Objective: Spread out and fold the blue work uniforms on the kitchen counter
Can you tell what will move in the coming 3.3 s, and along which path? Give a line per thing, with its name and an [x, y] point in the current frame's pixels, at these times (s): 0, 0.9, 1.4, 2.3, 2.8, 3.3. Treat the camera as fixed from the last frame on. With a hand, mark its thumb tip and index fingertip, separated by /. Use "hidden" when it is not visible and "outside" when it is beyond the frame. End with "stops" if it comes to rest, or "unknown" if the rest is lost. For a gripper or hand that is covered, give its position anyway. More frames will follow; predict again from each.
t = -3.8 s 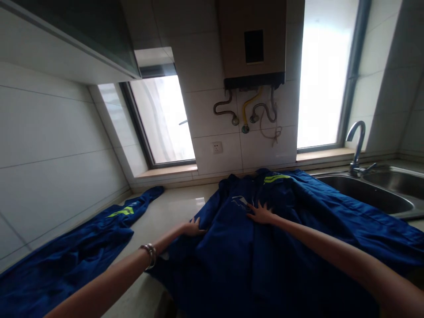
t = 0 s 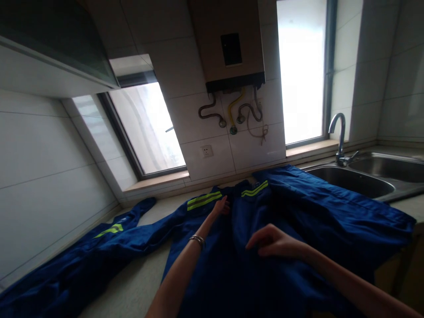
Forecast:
blue work jacket with neon yellow stripes: [238, 247] [238, 247] [237, 247] [239, 245] [245, 245] [246, 242]

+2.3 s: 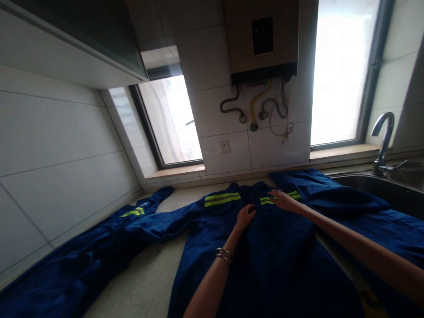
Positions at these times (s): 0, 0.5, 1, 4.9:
left hand: [255, 212]/[256, 207] [254, 212]/[255, 216] [237, 197]/[233, 195] [252, 203]/[252, 198]
right hand: [272, 198]/[268, 194] [259, 189]/[265, 188] [259, 186]/[262, 188] unknown

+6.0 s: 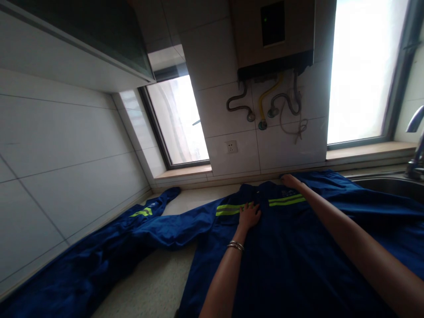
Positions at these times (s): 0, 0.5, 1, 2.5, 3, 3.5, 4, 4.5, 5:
blue work jacket with neon yellow stripes: [265, 247] [266, 247] [263, 249] [265, 252] [266, 255] [269, 255] [267, 255] stops
left hand: [261, 211]/[260, 205] [261, 212]/[260, 205] [263, 211]/[261, 205] [233, 194]/[232, 189] [254, 208]/[253, 201] [256, 207]/[261, 202] [216, 209]/[215, 204] [156, 230]/[153, 224] [217, 223]/[212, 211]
right hand: [282, 182]/[284, 180] [273, 178]/[275, 177] [267, 182]/[267, 179] [258, 198]/[259, 192] [262, 200]/[262, 197] [265, 197]/[262, 196] [263, 198]/[262, 197] [265, 200]/[263, 198] [268, 210]/[273, 200]

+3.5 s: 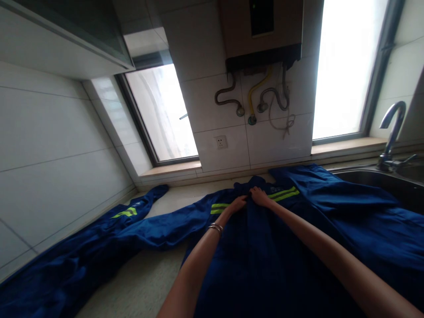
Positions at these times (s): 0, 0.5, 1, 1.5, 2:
left hand: [245, 202]/[250, 197] [205, 207]/[204, 201] [140, 232]/[137, 225] [205, 220]/[201, 209] [225, 219]/[228, 207]
right hand: [254, 192]/[251, 191] [252, 193]/[251, 192] [254, 195]/[252, 193] [256, 204]/[262, 194] [263, 205]/[263, 198]

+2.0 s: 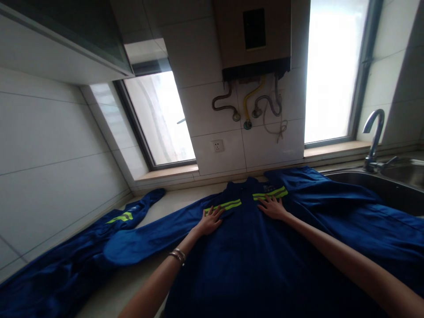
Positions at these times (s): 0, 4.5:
blue work jacket with neon yellow stripes: [250, 246] [248, 256]
left hand: [222, 220]/[226, 209] outside
right hand: [259, 206]/[259, 199] [246, 209]/[248, 202]

